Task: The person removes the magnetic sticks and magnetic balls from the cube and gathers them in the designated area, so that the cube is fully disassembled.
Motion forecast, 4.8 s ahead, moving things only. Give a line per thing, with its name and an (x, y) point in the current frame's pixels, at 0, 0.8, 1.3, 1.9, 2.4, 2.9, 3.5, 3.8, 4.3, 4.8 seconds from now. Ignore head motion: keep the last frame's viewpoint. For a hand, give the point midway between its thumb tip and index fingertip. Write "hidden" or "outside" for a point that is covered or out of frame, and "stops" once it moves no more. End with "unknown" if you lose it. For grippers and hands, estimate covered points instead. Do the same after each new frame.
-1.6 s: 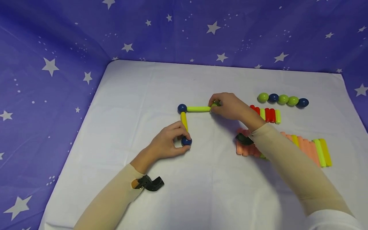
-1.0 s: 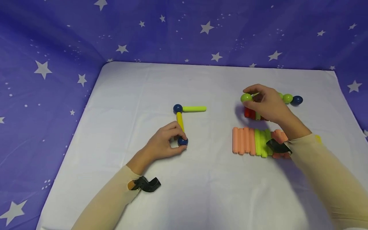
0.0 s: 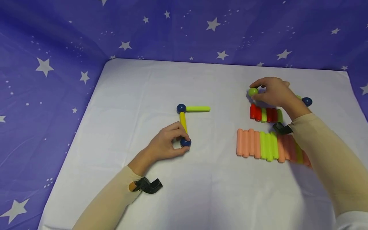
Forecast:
long lime green magnetic stick: (198, 109) (198, 109) (198, 109) (195, 109) (201, 117) (249, 113) (319, 127) (339, 140) (335, 150) (334, 151)
dark blue magnetic ball: (181, 109) (181, 109) (181, 109) (181, 109) (180, 109) (182, 108) (182, 108) (183, 108) (184, 108) (210, 124)
long yellow magnetic stick: (183, 124) (183, 124) (183, 124) (183, 124) (184, 125) (183, 124) (184, 124) (185, 124) (185, 124) (196, 132)
left hand: (188, 145) (188, 145) (188, 146) (188, 146) (188, 146) (188, 146) (188, 145) (188, 146) (188, 146) (181, 147)
right hand: (252, 90) (256, 92) (249, 88) (191, 111) (198, 116) (246, 111) (319, 125) (342, 138) (340, 146) (276, 133)

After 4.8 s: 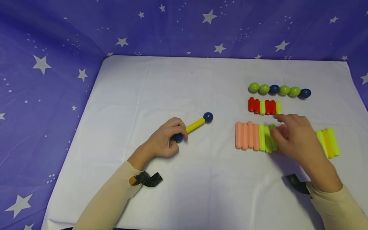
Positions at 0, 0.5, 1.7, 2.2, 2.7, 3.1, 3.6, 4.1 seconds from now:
dark blue magnetic ball: (208, 117) (210, 138) (297, 89) (322, 94) (316, 95) stops
dark blue magnetic ball: (178, 137) (175, 133) (175, 133) (176, 133) (175, 133) (177, 125) (182, 122) (189, 128)
long yellow magnetic stick: (194, 126) (193, 135) (193, 134) (192, 134) (192, 134) (192, 137) (180, 140) (178, 143)
left hand: (179, 141) (186, 134) (187, 134) (187, 134) (186, 134) (183, 131) (180, 126) (184, 136)
right hand: (274, 124) (206, 140) (295, 86) (322, 92) (320, 91) (323, 93) (316, 92) (221, 126)

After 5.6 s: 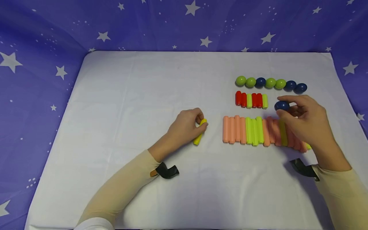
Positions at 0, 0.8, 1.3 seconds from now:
dark blue magnetic ball: (282, 107) (317, 92) hidden
long yellow magnetic stick: (200, 132) (220, 130) hidden
left hand: (203, 123) (220, 121) unknown
right hand: (278, 105) (316, 88) unknown

